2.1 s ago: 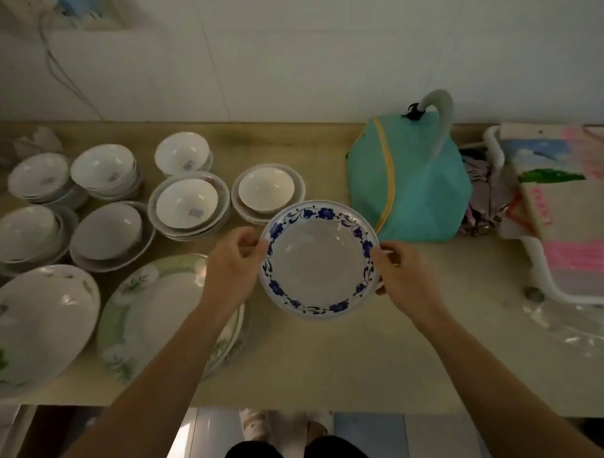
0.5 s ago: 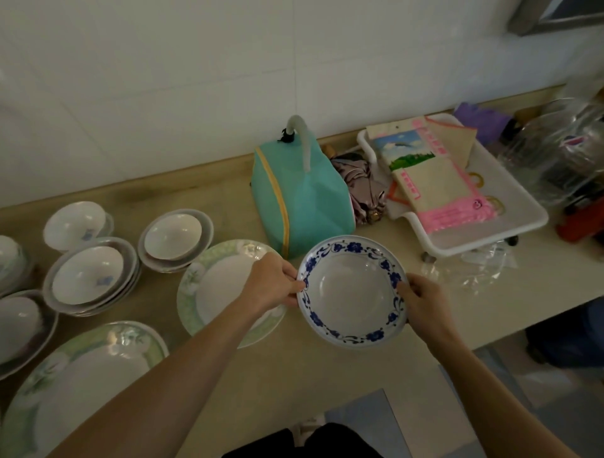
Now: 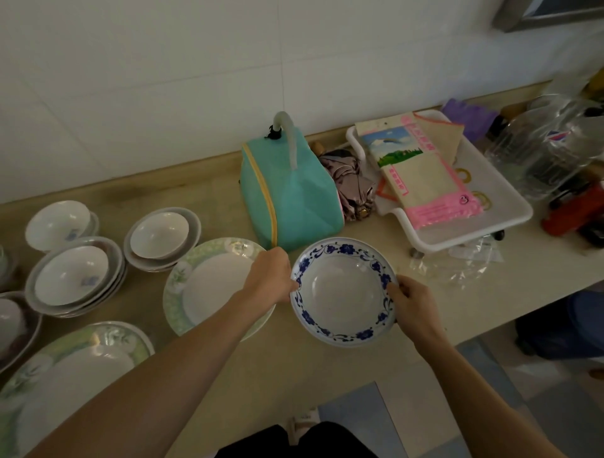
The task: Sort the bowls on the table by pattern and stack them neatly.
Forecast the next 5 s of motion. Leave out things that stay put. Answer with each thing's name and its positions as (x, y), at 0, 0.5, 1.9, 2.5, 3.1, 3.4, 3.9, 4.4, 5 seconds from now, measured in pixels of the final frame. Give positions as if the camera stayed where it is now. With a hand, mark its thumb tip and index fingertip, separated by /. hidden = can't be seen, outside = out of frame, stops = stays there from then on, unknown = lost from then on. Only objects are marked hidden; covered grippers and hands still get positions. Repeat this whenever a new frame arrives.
white bowl with blue floral rim: (343, 292) (348, 288) (354, 264) stops
green-rimmed plate: (219, 288) (219, 288) (223, 292) (227, 290) (252, 279) (259, 272) (269, 335) (270, 407) (249, 421)
white bowl with green flower: hidden hidden hidden hidden (214, 295) (219, 296) (227, 277) (224, 290) (220, 298)
left hand: (296, 285)/(287, 283) (300, 280)/(294, 276) (168, 293)/(169, 286) (176, 292)/(177, 282) (167, 301)/(169, 294) (168, 303)/(172, 297) (170, 285)/(172, 279) (167, 297)/(166, 295) (191, 449)/outside
right hand: (391, 283)/(383, 296) (390, 281)/(385, 283) (269, 279)/(272, 279) (280, 278)/(281, 285) (299, 264)/(296, 273) (307, 270)/(302, 283) (319, 316)/(316, 325) (326, 392)/(323, 404) (307, 407)/(303, 414)

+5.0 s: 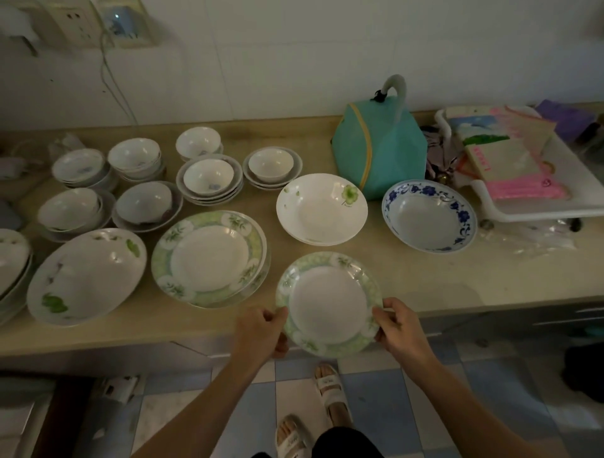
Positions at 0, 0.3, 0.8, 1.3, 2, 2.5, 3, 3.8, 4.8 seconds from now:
white bowl with blue floral rim: (428, 216) (428, 216) (428, 216) (428, 216) (428, 216) (428, 216) (428, 217) (418, 220) (425, 179)
green-rimmed plate: (328, 304) (323, 295) (322, 295) (318, 280) (311, 260) (313, 263) stops
white bowl with green flower: (322, 209) (322, 209) (323, 209) (319, 196) (314, 180) stops
left hand: (286, 308)/(281, 328) (285, 306)/(290, 307) (278, 299)/(287, 301) (274, 283)/(282, 285) (273, 271)/(281, 272) (282, 280)/(287, 277) (274, 281)/(275, 294) (328, 210)/(327, 212) (328, 200)/(332, 199)
right hand: (375, 309)/(371, 313) (366, 290)/(365, 301) (353, 235)/(350, 233) (342, 227)/(339, 220) (335, 202)/(332, 206) (427, 253)/(417, 265) (433, 249)/(439, 235) (439, 249)/(432, 241) (459, 211)/(449, 198)

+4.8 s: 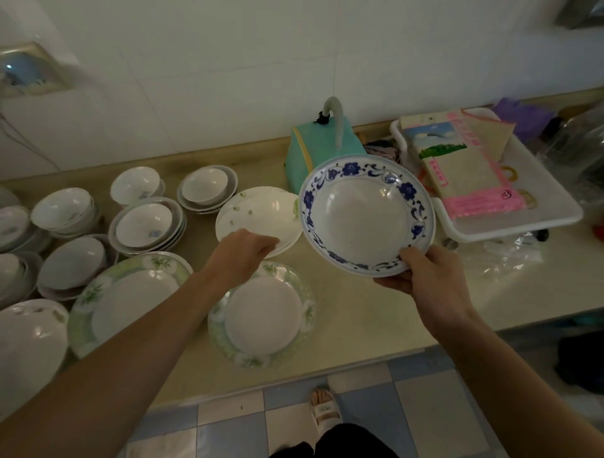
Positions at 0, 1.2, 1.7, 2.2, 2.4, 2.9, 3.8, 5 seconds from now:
white bowl with blue floral rim: (366, 215) (259, 219) stops
green-rimmed plate: (129, 305) (129, 305) (129, 305) (129, 305) (129, 305) (137, 306) (103, 303) (283, 309)
left hand: (269, 244)/(276, 240) (218, 226)/(218, 227) (220, 234)/(225, 230) (225, 228)/(225, 225) (201, 228)/(184, 224) (67, 327)/(51, 329) (32, 310)/(27, 310) (94, 342)/(95, 345)
right hand: (402, 253)/(389, 240) (291, 230)/(283, 221) (292, 224)/(294, 216) (288, 221)/(293, 204) (284, 218)/(293, 203) (176, 295)/(183, 278) (174, 285)/(191, 263) (322, 306)/(313, 314)

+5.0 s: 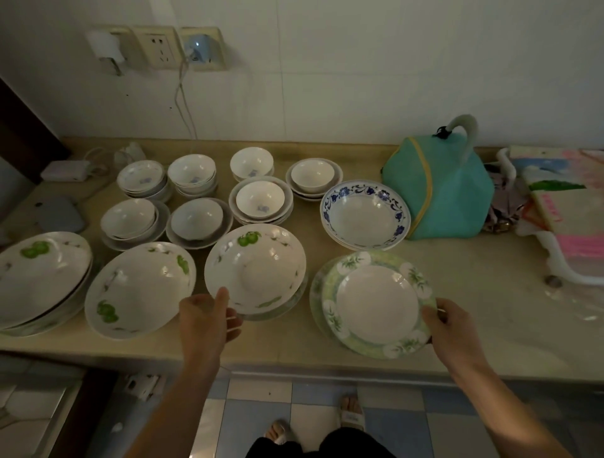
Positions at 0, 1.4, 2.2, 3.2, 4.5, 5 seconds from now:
green-rimmed plate: (378, 304) (367, 301) (373, 288) stops
white bowl with green apples: (256, 268) (253, 268) (239, 257) (122, 283) (87, 293) (87, 293)
white bowl with green apples: (36, 280) (36, 280) (36, 280) (36, 280) (56, 275) (45, 263)
left hand: (223, 289)/(216, 293) (233, 299)/(228, 287) (207, 277)/(211, 269) (97, 311)/(94, 317) (21, 321)/(45, 302) outside/(7, 280)
right hand: (425, 310)/(417, 315) (405, 295)/(414, 294) (297, 246)/(295, 255) (181, 268)/(189, 271) (73, 289)/(63, 287) (47, 299)/(58, 303)

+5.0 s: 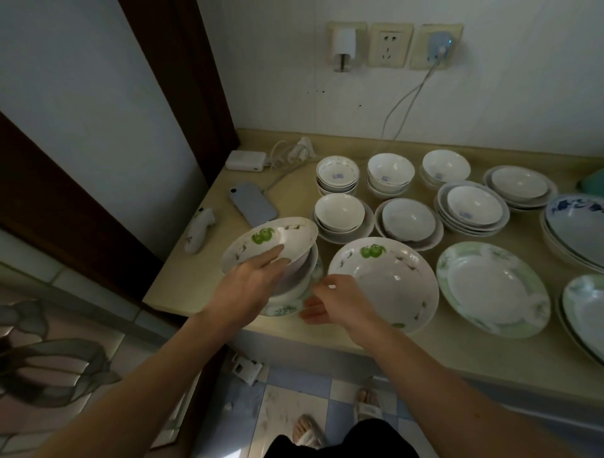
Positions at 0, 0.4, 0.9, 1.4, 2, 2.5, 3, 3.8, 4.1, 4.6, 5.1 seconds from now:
white bowl with green apples: (270, 247) (263, 242) (266, 235) (266, 254) (272, 261) (273, 263) (272, 255) (382, 267) (381, 283) stops
left hand: (267, 282)/(282, 262) (270, 267)/(276, 259) (265, 246)/(271, 237) (263, 296)/(278, 280) (272, 314)/(281, 296) (224, 250)/(227, 258) (229, 237)/(235, 239) (330, 254)/(335, 251) (339, 274)/(335, 268) (340, 273)/(342, 273) (339, 271)/(332, 283)
right hand: (310, 285)/(310, 289) (299, 284)/(295, 282) (299, 288)/(296, 282) (296, 282)/(292, 275) (302, 280)/(298, 276) (308, 280)/(300, 278) (310, 280)/(298, 275) (442, 288)/(428, 285) (447, 301)/(431, 303) (449, 289)/(432, 294) (445, 288)/(432, 299)

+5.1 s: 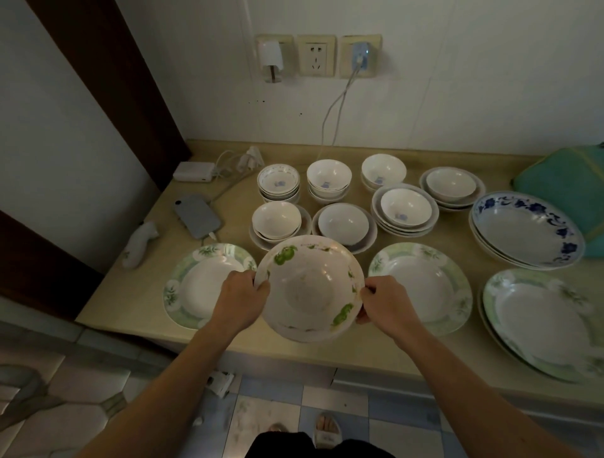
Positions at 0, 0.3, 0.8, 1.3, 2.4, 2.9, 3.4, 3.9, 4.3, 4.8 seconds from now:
white bowl with green apples: (310, 287) (309, 288) (307, 286) (305, 286) (583, 202) (558, 211) (551, 217) (552, 215) (552, 214) (566, 209)
left hand: (265, 279)/(260, 291) (265, 282)/(258, 293) (262, 266)/(267, 285) (265, 258)/(276, 271) (513, 166)/(523, 179) (504, 179)/(512, 192) (510, 180)/(499, 196) (510, 180)/(518, 196) (510, 170)/(508, 191) (402, 209)/(410, 214)
right hand: (366, 290)/(354, 302) (365, 286)/(354, 301) (360, 284)/(349, 288) (362, 289)/(349, 291) outside outside/(594, 225) (594, 231)/(586, 234) (594, 229)/(588, 236) (596, 227)/(588, 234) (506, 257)/(499, 248)

